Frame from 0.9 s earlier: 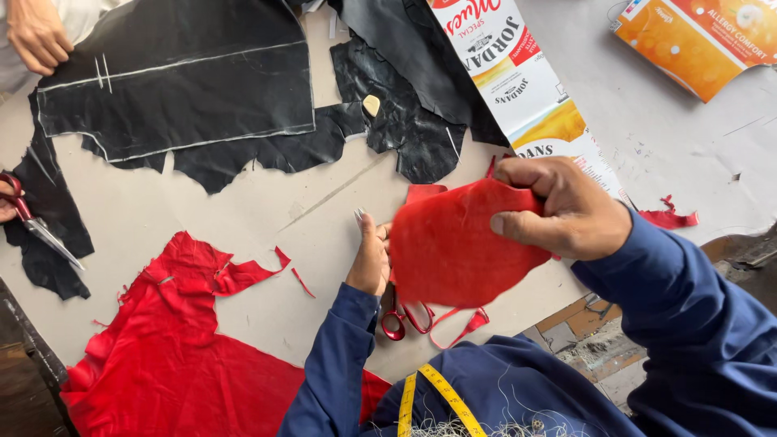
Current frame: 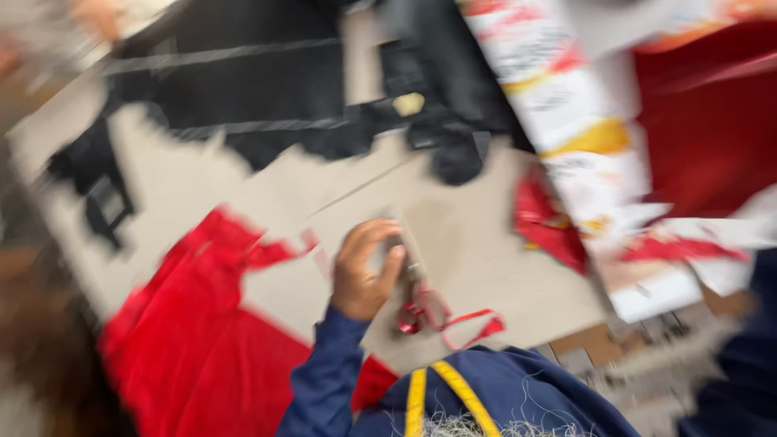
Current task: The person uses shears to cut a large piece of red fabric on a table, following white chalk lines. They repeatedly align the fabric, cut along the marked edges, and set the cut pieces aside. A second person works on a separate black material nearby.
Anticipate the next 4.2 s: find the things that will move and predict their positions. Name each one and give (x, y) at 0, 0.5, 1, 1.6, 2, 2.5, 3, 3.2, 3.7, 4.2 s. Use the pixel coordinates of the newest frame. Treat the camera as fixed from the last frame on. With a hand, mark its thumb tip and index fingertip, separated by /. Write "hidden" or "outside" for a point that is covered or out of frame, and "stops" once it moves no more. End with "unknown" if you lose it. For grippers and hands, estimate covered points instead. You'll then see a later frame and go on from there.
small red cut fabric piece: (710, 127) hidden hidden hidden hidden hidden hidden hidden (494, 202) (494, 202)
red-handled shears: (414, 286) (402, 273) (396, 269) (323, 302) stops
large red fabric sheet: (206, 340) (206, 340) (206, 340) (249, 346) (261, 368) outside (335, 363) (310, 385) (285, 404) (270, 302)
left hand: (399, 248)/(395, 227) (324, 275)/(291, 256) (336, 373)/(337, 349) (174, 293)/(134, 279) (147, 382)/(161, 368) outside (64, 397)/(66, 398) (141, 384)/(130, 375) outside/(120, 432) (72, 327)/(53, 322)
right hand: (471, 274)/(463, 251) (436, 315)/(425, 282) (466, 276)/(458, 256) (454, 374)/(476, 350) (405, 381)/(416, 350) (385, 321)/(398, 304) (432, 283)/(441, 247) (408, 325)/(411, 297) (435, 340)/(453, 338) (391, 173)/(397, 158)

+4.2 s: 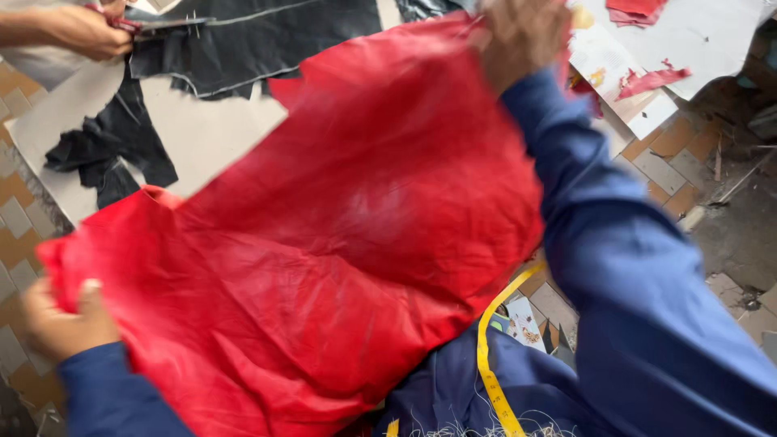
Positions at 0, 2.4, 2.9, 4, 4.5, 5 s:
large red fabric sheet: (334, 237) (289, 144) stops
white paper pattern pieces: hidden outside hidden (354, 155) (318, 139) (332, 131)
right hand: (479, 47)/(482, 33) outside (556, 175)/(563, 169) (398, 177)/(374, 159) (373, 174)/(371, 128) (440, 89)/(438, 89)

